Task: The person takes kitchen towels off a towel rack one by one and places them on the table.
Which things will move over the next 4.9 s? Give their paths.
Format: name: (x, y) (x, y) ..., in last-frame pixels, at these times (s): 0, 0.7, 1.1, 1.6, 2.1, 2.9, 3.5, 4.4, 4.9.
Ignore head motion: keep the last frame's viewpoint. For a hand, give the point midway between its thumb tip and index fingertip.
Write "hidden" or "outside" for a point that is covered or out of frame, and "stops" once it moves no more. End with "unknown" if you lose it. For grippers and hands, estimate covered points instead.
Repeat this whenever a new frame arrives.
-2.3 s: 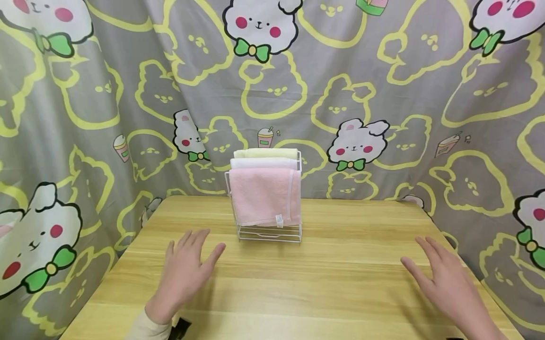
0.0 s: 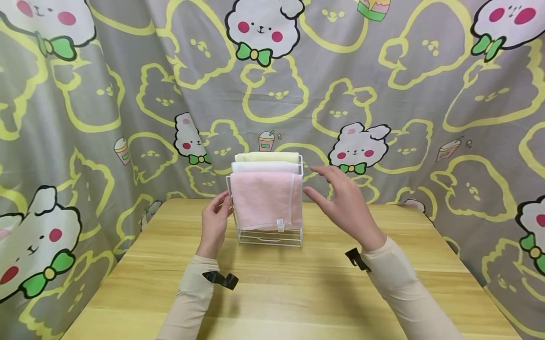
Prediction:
pink towel: (267, 200) (267, 200) (267, 200) (267, 200) (269, 202) (268, 201) (268, 198) (271, 186) (279, 176)
right hand: (308, 180) (276, 165) (263, 168) (260, 173) (259, 177) (259, 174) (260, 171) (268, 157) (281, 142)

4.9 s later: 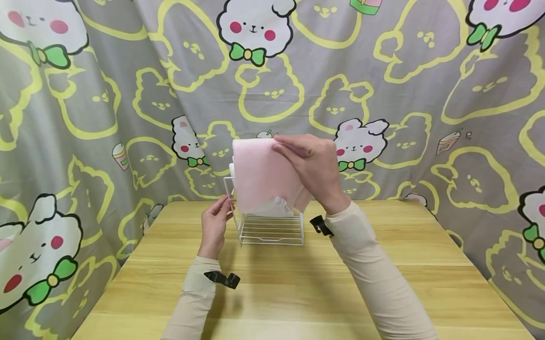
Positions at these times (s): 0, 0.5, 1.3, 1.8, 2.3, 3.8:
pink towel: (272, 177) (286, 177) (317, 191) (333, 207) (341, 218) (337, 232)
right hand: (274, 142) (295, 139) (332, 158) (344, 175) (350, 190) (340, 204)

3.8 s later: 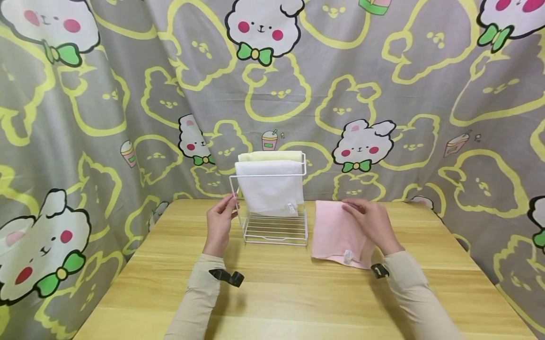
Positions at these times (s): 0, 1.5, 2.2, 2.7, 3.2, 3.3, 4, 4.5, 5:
pink towel: (342, 232) (336, 240) (331, 244) stops
right hand: (346, 205) (331, 205) (333, 198) (330, 175) (312, 155) (307, 153) (269, 159) (270, 162) (272, 164)

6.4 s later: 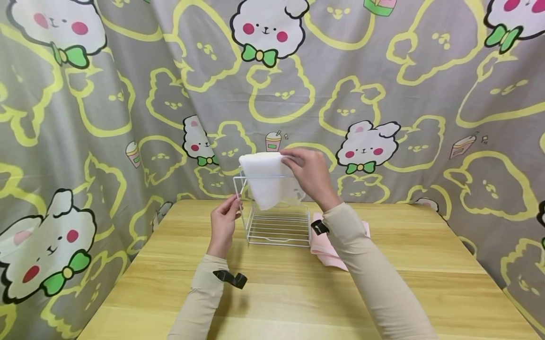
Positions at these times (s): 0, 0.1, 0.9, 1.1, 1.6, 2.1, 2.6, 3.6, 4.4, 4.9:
white towel: (272, 179) (271, 178) (271, 167) (272, 172) (276, 179) (279, 185) (279, 196) (283, 263) (275, 275) (280, 272)
right hand: (280, 155) (280, 155) (292, 158) (294, 167) (296, 185) (300, 194) (302, 191) (297, 231) (279, 241) (286, 238)

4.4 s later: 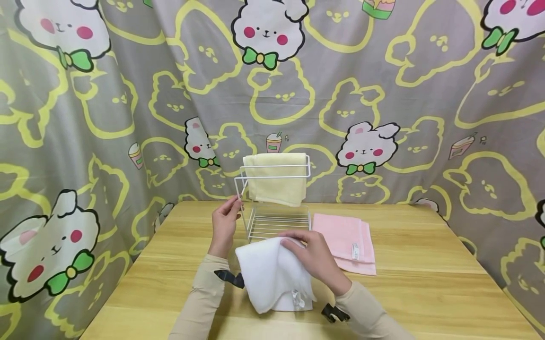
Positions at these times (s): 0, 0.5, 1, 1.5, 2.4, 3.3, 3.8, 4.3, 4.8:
right hand: (279, 240) (287, 238) (288, 244) (288, 245) (309, 215) (303, 159) (292, 148) (282, 152) (281, 156)

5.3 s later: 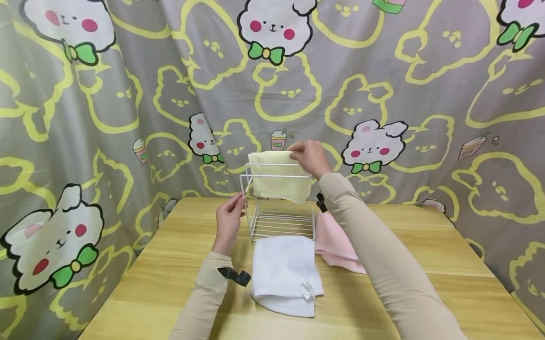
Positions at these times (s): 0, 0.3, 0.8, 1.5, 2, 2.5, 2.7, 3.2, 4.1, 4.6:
pale yellow towel: (280, 176) (283, 173) (284, 168) (286, 161) (292, 157) (307, 157) (318, 161) (341, 165) (378, 215) (375, 259)
right hand: (289, 153) (289, 148) (291, 141) (298, 136) (312, 139) (332, 142) (342, 140) (365, 133) (391, 178) (380, 220)

